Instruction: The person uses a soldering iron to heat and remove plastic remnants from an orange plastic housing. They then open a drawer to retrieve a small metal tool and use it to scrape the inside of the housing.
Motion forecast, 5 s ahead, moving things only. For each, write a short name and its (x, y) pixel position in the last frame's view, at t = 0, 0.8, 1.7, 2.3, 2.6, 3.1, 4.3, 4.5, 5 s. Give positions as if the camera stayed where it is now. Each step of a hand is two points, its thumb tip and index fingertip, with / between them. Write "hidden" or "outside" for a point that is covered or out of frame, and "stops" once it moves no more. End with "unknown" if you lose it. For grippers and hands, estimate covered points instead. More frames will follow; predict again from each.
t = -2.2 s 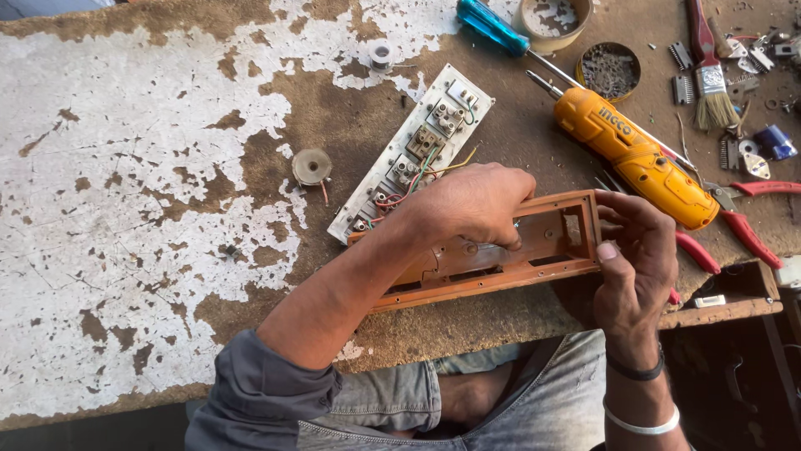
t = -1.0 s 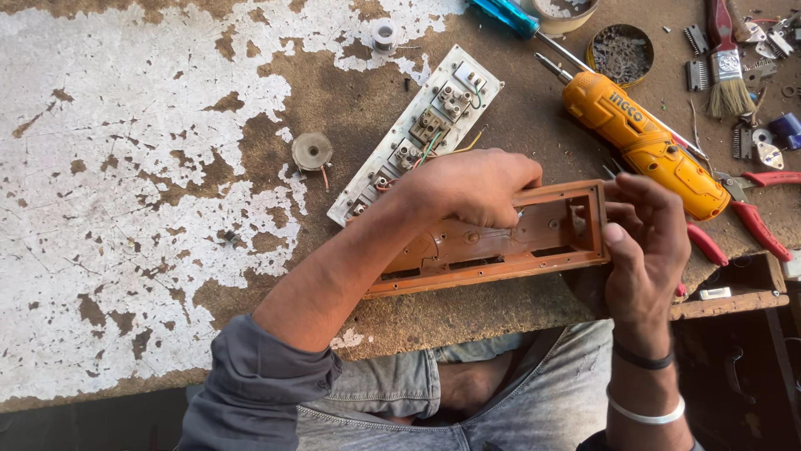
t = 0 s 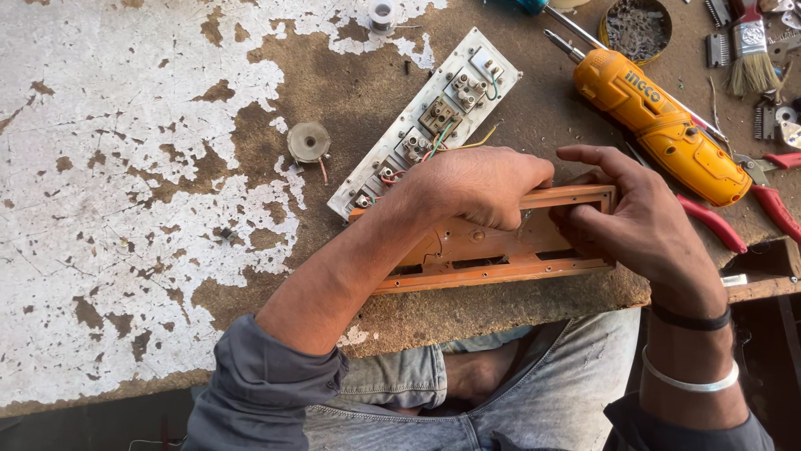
orange plastic housing: (486, 242) (485, 241) (483, 238) (490, 236) (498, 229) (489, 244) (446, 265) (445, 282) (450, 288)
white switch panel with wires: (425, 125) (425, 125) (425, 125) (425, 125) (425, 125) (425, 125) (440, 136) (445, 119) (447, 118)
left hand: (500, 219)/(531, 191) (501, 218)/(529, 190) (514, 213)/(525, 191) (518, 205)/(524, 166) (468, 221)/(467, 160) (400, 284)/(335, 214) (435, 154)/(414, 117) (478, 183)/(465, 152) (488, 206)/(479, 159)
right hand: (570, 213)/(564, 154) (568, 211)/(569, 153) (609, 205)/(623, 169) (611, 199)/(624, 165) (608, 194)/(622, 168) (618, 217)/(627, 179) (510, 364)/(479, 358) (483, 404)/(439, 389) (482, 394)/(435, 396)

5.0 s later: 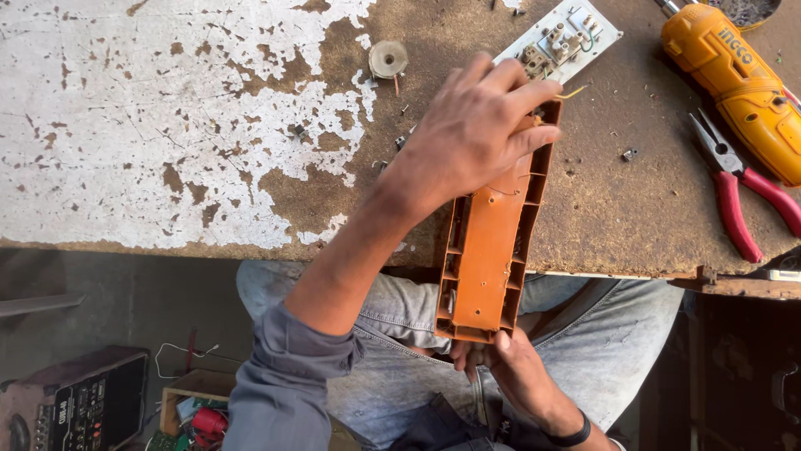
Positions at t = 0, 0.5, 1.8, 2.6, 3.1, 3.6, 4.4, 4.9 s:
orange plastic housing: (494, 223) (489, 231) (485, 223) (490, 229) (507, 223) (497, 228) (497, 239) (496, 244)
red and black soldering iron: hidden hidden hidden hidden outside outside (629, 282) (607, 266)
left hand: (550, 141)/(551, 94) (515, 187)/(517, 102) (511, 191)/(512, 105) (511, 201)/(518, 102) (519, 184)/(537, 95) (505, 155)/(520, 90) (510, 196)/(508, 116) (512, 198)/(520, 126)
right hand: (505, 332)/(457, 333) (499, 347)/(448, 341) (497, 288)/(504, 267) (499, 296)/(499, 272) outside unknown

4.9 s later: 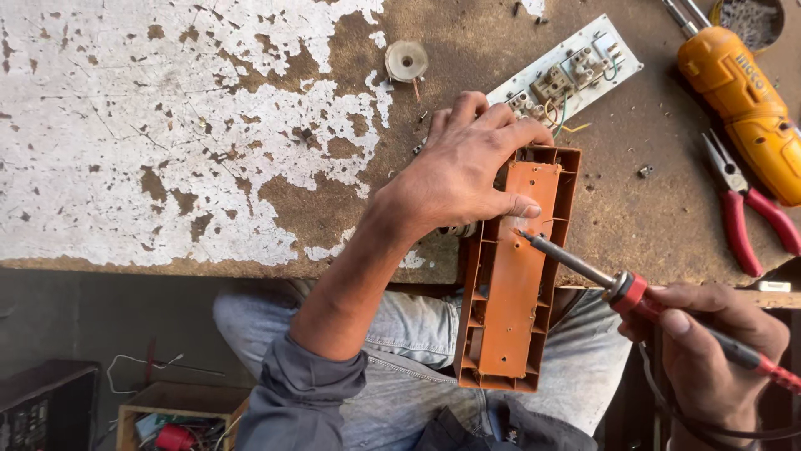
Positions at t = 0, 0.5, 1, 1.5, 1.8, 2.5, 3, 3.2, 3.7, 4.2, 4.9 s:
orange plastic housing: (517, 267) (522, 264) (525, 264) (523, 261) (522, 262) (519, 265) (513, 268) (517, 270) (521, 270) (522, 270) (503, 254)
red and black soldering iron: (632, 294) (643, 307) (649, 308) (642, 311) (641, 310) (642, 311) (647, 316) (651, 312) (661, 310) (654, 305) (643, 303)
left hand: (537, 219)/(547, 143) (539, 225)/(548, 140) (541, 228)/(549, 137) (547, 231)/(545, 134) (546, 233)/(543, 138) (544, 233)/(540, 136) (540, 223)/(542, 131) (545, 225)/(547, 128) (546, 227)/(549, 129) (544, 228)/(548, 130) (526, 209)/(522, 120)
right hand: (673, 306)/(659, 297) (684, 324)/(672, 310) (685, 322)/(676, 304) (680, 335)/(672, 317) (676, 330)/(669, 311) (673, 335)/(666, 317) (659, 337)/(664, 311) (655, 333)/(677, 305) (656, 337)/(670, 315) (652, 338)/(668, 311) (653, 332)/(652, 307)

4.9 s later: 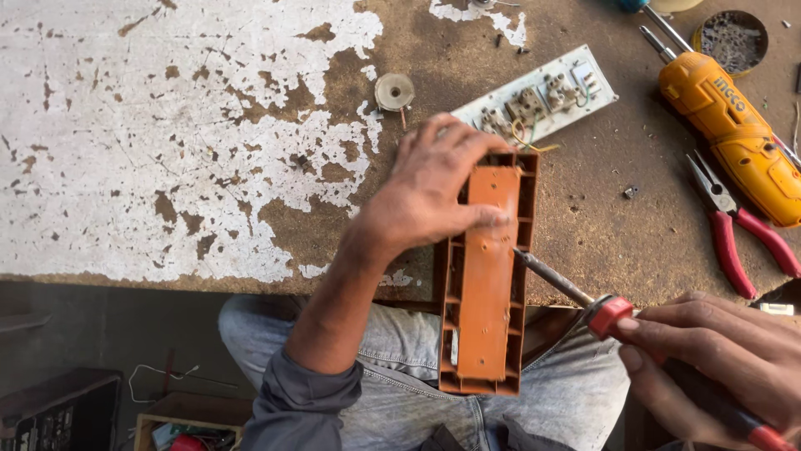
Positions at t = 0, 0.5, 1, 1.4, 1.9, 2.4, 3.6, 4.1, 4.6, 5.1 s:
orange plastic housing: (487, 272) (472, 238) stops
white switch panel with wires: (516, 110) (491, 78) stops
red and black soldering iron: (609, 317) (555, 256) (565, 267) (564, 263) (564, 264) (560, 266) (564, 264) (563, 265) (567, 259) (560, 265)
left hand: (506, 228)/(501, 145) (485, 186)/(475, 107) (489, 185)/(477, 107) (492, 187)/(478, 105) stops
right hand: (625, 346)/(621, 321) (565, 280)/(567, 263) (572, 291)/(580, 278) (576, 285)/(579, 266) (573, 288)/(580, 270) (568, 285)/(575, 267) (573, 283)/(581, 265) (574, 285)/(584, 270) (578, 282)/(585, 264) (570, 281)/(579, 264)

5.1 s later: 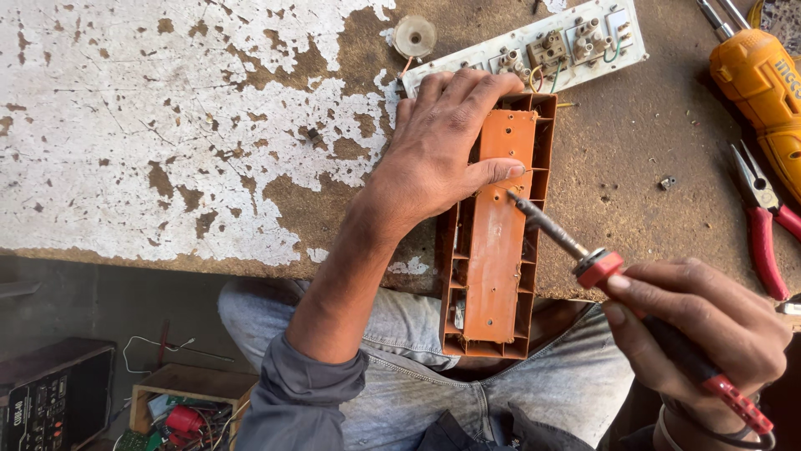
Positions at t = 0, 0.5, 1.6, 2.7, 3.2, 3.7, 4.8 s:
red and black soldering iron: (599, 269) (600, 274) (595, 278) (625, 288) (588, 274) (593, 275) (585, 269)
left hand: (522, 180)/(515, 88) (522, 183)/(516, 92) (521, 181)/(515, 91) (521, 157)/(514, 92) (516, 159)/(510, 91) (520, 177)/(515, 94) (516, 187)/(518, 95)
right hand: (609, 288)/(622, 270) (609, 290)/(625, 276) (606, 299)/(616, 284) (634, 311)/(647, 298) (596, 298)/(611, 280) (600, 301)/(613, 283) (593, 299)/(605, 281)

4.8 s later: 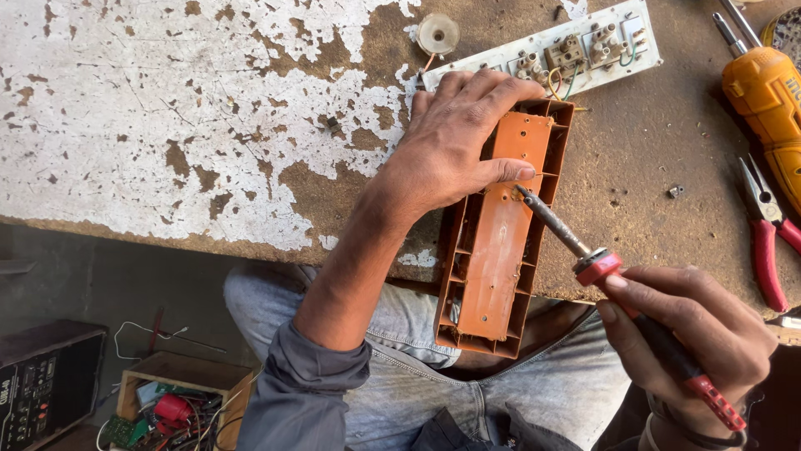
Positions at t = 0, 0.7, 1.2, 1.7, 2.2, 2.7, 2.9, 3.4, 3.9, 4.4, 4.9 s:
red and black soldering iron: (598, 268) (607, 267) (600, 283) (597, 278) (590, 276) (593, 271) (588, 270) (585, 269) (581, 264) (573, 254) (597, 267)
left hand: (531, 187)/(538, 98) (529, 188)/(534, 96) (531, 186)/(535, 94) (531, 188)/(535, 95) (530, 186)/(534, 96) (530, 183)/(535, 95) (528, 178)/(536, 96) (528, 174)/(535, 98) (528, 172)/(534, 97) (526, 160)/(532, 98) (526, 159)/(534, 98)
right hand: (604, 298)/(618, 279) (613, 301)/(628, 285) (604, 315)/(616, 305) (604, 302)/(620, 286) (595, 304)/(609, 287) (598, 297)/(612, 280) (593, 298)/(609, 279) (592, 296)/(607, 276) (587, 295)/(602, 275) (584, 288)/(596, 262) (597, 300)/(599, 302)

